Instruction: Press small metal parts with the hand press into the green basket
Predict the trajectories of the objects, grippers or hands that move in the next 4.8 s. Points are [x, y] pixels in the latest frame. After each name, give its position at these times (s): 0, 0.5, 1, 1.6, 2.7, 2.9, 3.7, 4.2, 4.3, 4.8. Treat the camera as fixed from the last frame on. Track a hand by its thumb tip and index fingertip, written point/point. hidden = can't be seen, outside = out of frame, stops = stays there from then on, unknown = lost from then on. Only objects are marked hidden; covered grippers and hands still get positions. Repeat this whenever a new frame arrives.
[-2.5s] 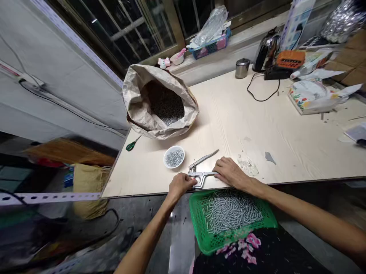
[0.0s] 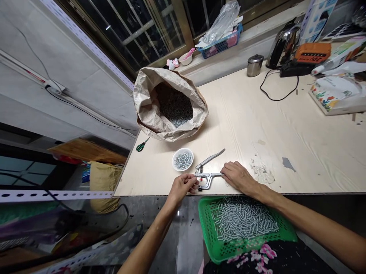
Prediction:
small metal part: [197, 180] [198, 179] [199, 184] [200, 186] [200, 186] [199, 185] [200, 185] [201, 186] [201, 186] hidden
left hand: [198, 177]/[195, 180] [200, 178]/[198, 181] [202, 183]/[198, 187] [205, 187]/[198, 190] [203, 188]/[198, 189] [203, 189]/[198, 189] [205, 186]/[198, 188] [206, 186]/[199, 189] [206, 185]/[200, 188] [215, 182]/[212, 167]
right hand: [222, 173]/[224, 176] [222, 172]/[224, 177] [223, 172]/[225, 177] [222, 175]/[224, 178] [206, 185]/[200, 186] [207, 185]/[199, 186] [209, 178]/[205, 180] [222, 178]/[214, 157] [223, 178]/[215, 159] [224, 182]/[218, 166]

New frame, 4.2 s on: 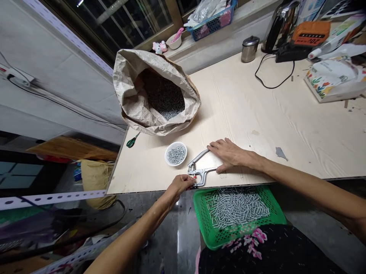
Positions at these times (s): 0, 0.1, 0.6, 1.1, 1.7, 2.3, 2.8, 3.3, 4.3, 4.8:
silver hand press pliers: [202, 170] [202, 170] [208, 168] [209, 165] [199, 173] [202, 163] [202, 162] [202, 162] [201, 165] [201, 164]
left hand: [199, 180]/[193, 183] [200, 180]/[194, 183] [209, 175]/[205, 161] [212, 166]/[211, 167] [192, 179]/[190, 185] [188, 182]/[188, 186] [177, 154]/[178, 155] [172, 153]/[173, 154] [192, 169]/[191, 173] [194, 169]/[193, 174]
right hand: [216, 171]/[207, 150] [217, 171]/[209, 152] [218, 175]/[212, 159] [214, 164]/[217, 166] [209, 177]/[208, 172] [211, 164]/[213, 164] [211, 163]/[213, 164] [212, 163]/[213, 164] [211, 165]/[210, 167] [211, 165]/[210, 166]

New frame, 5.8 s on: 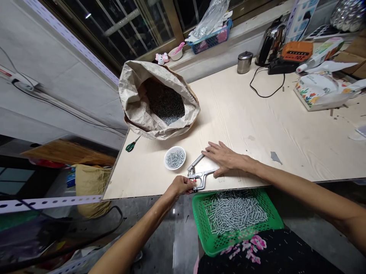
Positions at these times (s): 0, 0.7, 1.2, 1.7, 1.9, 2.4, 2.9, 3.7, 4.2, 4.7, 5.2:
silver hand press pliers: [202, 172] [206, 170] [209, 167] [202, 174] [201, 173] [200, 171] [201, 169] [202, 169] [201, 170] [200, 171] [201, 174]
small metal part: hidden hidden hidden hidden hidden hidden hidden [179, 158] [191, 178] [192, 181] [194, 183]
left hand: [199, 184]/[192, 188] [207, 177]/[205, 165] [212, 170]/[210, 169] [193, 177]/[189, 186] [197, 182]/[192, 188] [199, 191]/[199, 190] [181, 159]/[181, 161] [181, 158]/[181, 159] [193, 178]/[193, 178] [195, 179]/[192, 183] [198, 184]/[192, 187]
right hand: [214, 177]/[202, 153] [214, 174]/[209, 162] [214, 167]/[216, 168] [216, 174]/[213, 167] [213, 172]/[213, 172] [213, 169]/[214, 169] [212, 168]/[214, 169] [213, 168]/[215, 167] [213, 168]/[215, 169] [214, 168]/[215, 172] [213, 169]/[214, 173]

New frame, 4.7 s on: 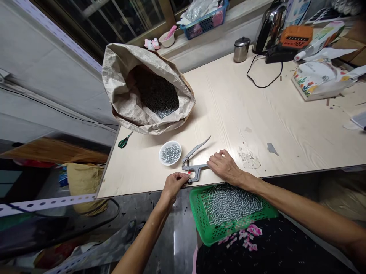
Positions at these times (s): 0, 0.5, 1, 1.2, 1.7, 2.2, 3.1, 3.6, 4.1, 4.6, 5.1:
silver hand press pliers: [197, 166] [198, 169] [198, 169] [197, 169] [198, 168] [206, 169] [199, 169] [198, 164] [197, 162] stops
left hand: [191, 174]/[188, 178] [194, 179]/[189, 182] [195, 179]/[189, 183] [194, 178]/[188, 183] [195, 178]/[188, 183] [211, 170]/[209, 154] [183, 169]/[184, 174] [193, 175]/[187, 180] [196, 181]/[197, 184] [169, 148]/[172, 150] [171, 148]/[171, 150]
right hand: [210, 162]/[212, 166] [210, 163]/[211, 167] [202, 149]/[201, 151] [202, 164]/[201, 149] [210, 170]/[206, 152] [212, 173]/[207, 156] [215, 169]/[212, 159] [206, 161]/[209, 162] stops

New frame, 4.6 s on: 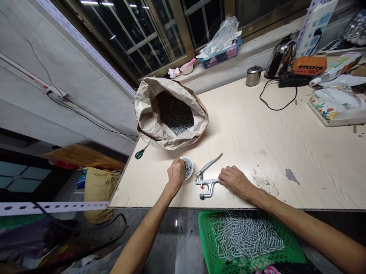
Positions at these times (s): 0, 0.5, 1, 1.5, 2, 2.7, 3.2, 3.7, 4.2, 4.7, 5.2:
silver hand press pliers: [209, 180] [209, 180] [209, 180] [209, 180] [210, 183] [210, 186] [210, 186] [214, 189] stops
small metal part: hidden hidden [191, 171] [199, 187] [202, 192] [203, 197] stops
left hand: [183, 162]/[185, 165] [184, 163]/[184, 165] [191, 172]/[190, 174] [202, 187]/[200, 190] [207, 192]/[201, 194] [209, 197]/[203, 199] stops
right hand: [220, 179]/[222, 181] [219, 178]/[222, 180] [219, 179]/[222, 180] [219, 179]/[221, 182] [220, 179]/[222, 184] [220, 182]/[222, 186] [212, 164]/[213, 166] [221, 164]/[222, 167] [227, 162]/[227, 166] [232, 198]/[223, 169] [234, 196]/[225, 174]

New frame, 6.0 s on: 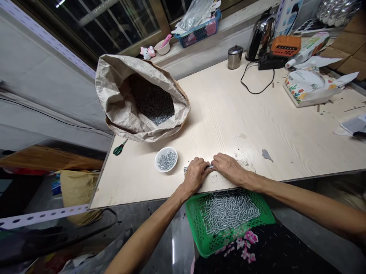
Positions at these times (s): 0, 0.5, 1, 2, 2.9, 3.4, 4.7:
silver hand press pliers: [207, 168] [198, 173] [197, 170] [197, 169] [198, 169] [198, 169] [200, 175]
small metal part: hidden hidden hidden hidden [189, 175] [192, 179] [193, 184]
left hand: [213, 169]/[209, 168] [183, 173]/[183, 180] [186, 181]/[185, 186] [167, 154]/[169, 159] [190, 173]/[190, 177] [194, 176]/[191, 183] [193, 183]/[194, 188]
right hand: [213, 167]/[215, 169] [215, 173]/[212, 165] [210, 166]/[211, 167] [209, 166]/[209, 165] [205, 169]/[200, 165] [214, 166]/[210, 164] [216, 172]/[211, 174]

